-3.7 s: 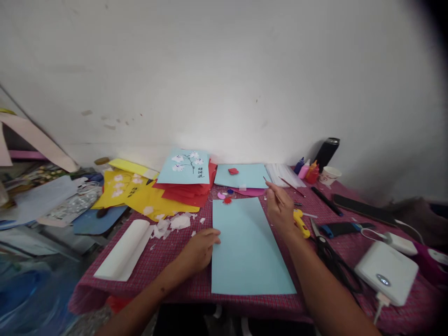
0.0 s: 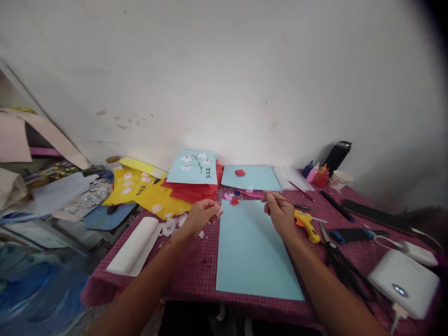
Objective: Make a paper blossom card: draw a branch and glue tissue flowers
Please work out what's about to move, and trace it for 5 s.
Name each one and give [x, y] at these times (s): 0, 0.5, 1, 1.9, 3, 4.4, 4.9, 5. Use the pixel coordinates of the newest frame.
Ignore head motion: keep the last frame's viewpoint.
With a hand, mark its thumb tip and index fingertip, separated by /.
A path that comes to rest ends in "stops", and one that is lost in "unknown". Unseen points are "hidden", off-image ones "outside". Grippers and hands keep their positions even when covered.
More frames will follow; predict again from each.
wooden paintbrush: [265, 196] [267, 198] [255, 204] [256, 204] [258, 203] [267, 200] stops
small white tissue piece: [219, 212] [237, 210] [238, 212] [241, 211] [242, 213] hidden hidden hidden
left hand: [220, 206]/[219, 209] [238, 204]/[238, 208] [239, 205]/[240, 207] [243, 212]/[243, 207] [245, 214]/[246, 210] [234, 203]/[235, 205] [225, 198]/[225, 198] [223, 198]/[224, 199]
right hand: [269, 195]/[263, 194] [266, 194]/[262, 198] [253, 202]/[249, 206] [253, 202]/[252, 206] [254, 204]/[252, 205] [263, 198]/[263, 201] stops

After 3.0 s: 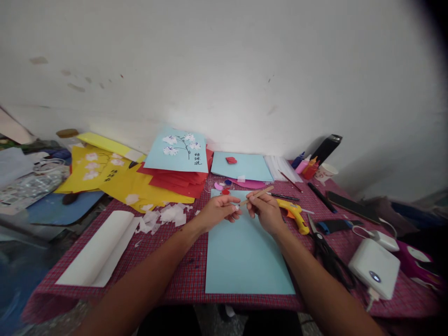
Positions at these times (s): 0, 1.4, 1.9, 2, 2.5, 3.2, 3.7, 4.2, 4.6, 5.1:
wooden paintbrush: [255, 196] [264, 192] [265, 191] [266, 191] [264, 193] [262, 194] [252, 200] [245, 204] stops
small white tissue piece: hidden hidden hidden hidden hidden [180, 215] [224, 209] stops
left hand: [240, 208]/[240, 202] [227, 195]/[228, 197] [217, 189]/[216, 189] [215, 189]/[215, 190] [208, 193]/[210, 194] [182, 216]/[182, 222] [227, 208]/[223, 208] [226, 210]/[222, 209] [226, 212]/[226, 206] [228, 210]/[228, 208]
right hand: [250, 197]/[248, 197] [261, 191]/[259, 193] [261, 190]/[260, 195] [261, 189]/[260, 196] [260, 191]/[259, 195] [257, 192]/[256, 197] [250, 201]/[246, 199] [244, 205]/[241, 203] [245, 203]/[241, 202] [242, 203]/[240, 207]

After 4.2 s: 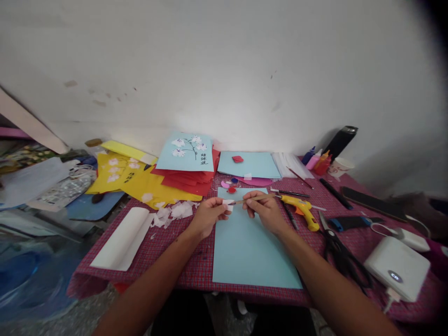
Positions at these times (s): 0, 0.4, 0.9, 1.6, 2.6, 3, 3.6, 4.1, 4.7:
wooden paintbrush: [249, 200] [251, 199] [250, 200] [251, 200] [256, 198] [258, 197] [250, 210] stops
small white tissue piece: [228, 204] [229, 204] [230, 207] [231, 208] [230, 208] [229, 209] [232, 212] [235, 210] [234, 205]
left hand: [230, 206]/[227, 205] [231, 208]/[231, 203] [232, 206]/[233, 205] [233, 208]/[233, 203] [232, 207]/[232, 208] [233, 208]/[229, 211] [234, 212]/[231, 217] [234, 208]/[236, 212] [231, 205]/[232, 210]
right hand: [247, 200]/[245, 199] [248, 199]/[245, 198] [246, 199]/[244, 203] [246, 199]/[244, 206] [253, 195]/[251, 198] [256, 193]/[251, 198] [234, 211]/[239, 214] [238, 208]/[243, 212] [239, 206]/[242, 209]

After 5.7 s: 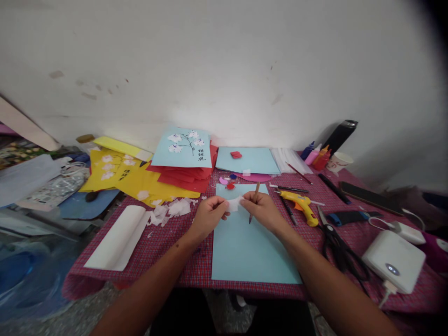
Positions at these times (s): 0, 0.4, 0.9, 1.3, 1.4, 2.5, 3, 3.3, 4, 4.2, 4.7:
wooden paintbrush: [254, 203] [256, 201] [253, 203] [261, 196] [263, 190] [252, 194] [251, 195] stops
small white tissue piece: [232, 204] [230, 205] [208, 188] [218, 196] [221, 199] [226, 203] [228, 203] [227, 202] [232, 209] stops
small white tissue square: hidden [241, 196] [239, 200] [235, 215] stops
left hand: [229, 203]/[229, 209] [227, 203]/[228, 208] [206, 188]/[205, 190] [217, 193]/[215, 197] [220, 196]/[219, 199] [229, 205]/[228, 204] [231, 207]/[229, 203] [232, 206]/[232, 202] [235, 210]/[236, 210] [237, 213]/[239, 217] [237, 212]/[238, 219]
right hand: [241, 201]/[245, 208] [242, 198]/[247, 205] [239, 201]/[245, 207] [252, 186]/[249, 191] [261, 180]/[252, 188] [252, 186]/[245, 195] [250, 187]/[243, 196] [247, 192]/[242, 195] [243, 197]/[245, 203] stops

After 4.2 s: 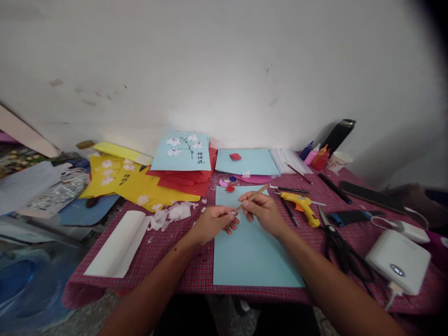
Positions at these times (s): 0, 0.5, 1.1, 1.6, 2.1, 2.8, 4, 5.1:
wooden paintbrush: [252, 198] [251, 200] [249, 199] [259, 193] [262, 191] [265, 193] [251, 198] [249, 200]
small white tissue square: [235, 218] [235, 218] [235, 218] [235, 218] [235, 218] [231, 207] stops
left hand: [238, 216]/[239, 220] [237, 215]/[239, 222] [230, 211]/[232, 216] [207, 204]/[212, 199] [231, 217]/[236, 211] [230, 206]/[230, 207] [232, 208]/[232, 206] [234, 210]/[234, 209]
right hand: [243, 202]/[243, 205] [243, 204]/[242, 204] [243, 196]/[245, 204] [254, 188]/[255, 199] [257, 187]/[258, 195] [259, 190]/[260, 196] [245, 198]/[244, 199] [243, 201]/[243, 205]

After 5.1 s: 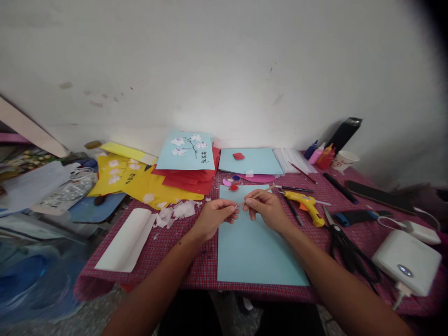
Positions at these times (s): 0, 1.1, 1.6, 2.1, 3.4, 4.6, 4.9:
wooden paintbrush: [253, 198] [259, 194] [259, 195] [259, 195] [269, 189] stops
clump of white tissue pieces: [185, 209] [185, 209] [185, 209] [187, 212] [211, 206] [223, 226] [223, 226]
left hand: [238, 208]/[238, 207] [179, 203]/[183, 200] [180, 213]/[179, 218] [180, 215]/[183, 216] [208, 212]/[217, 208] [202, 238]/[209, 232] [216, 235]/[223, 230]
right hand: [247, 199]/[247, 204] [252, 193]/[253, 200] [251, 194]/[253, 200] [251, 194]/[253, 201] [260, 187]/[261, 195] stops

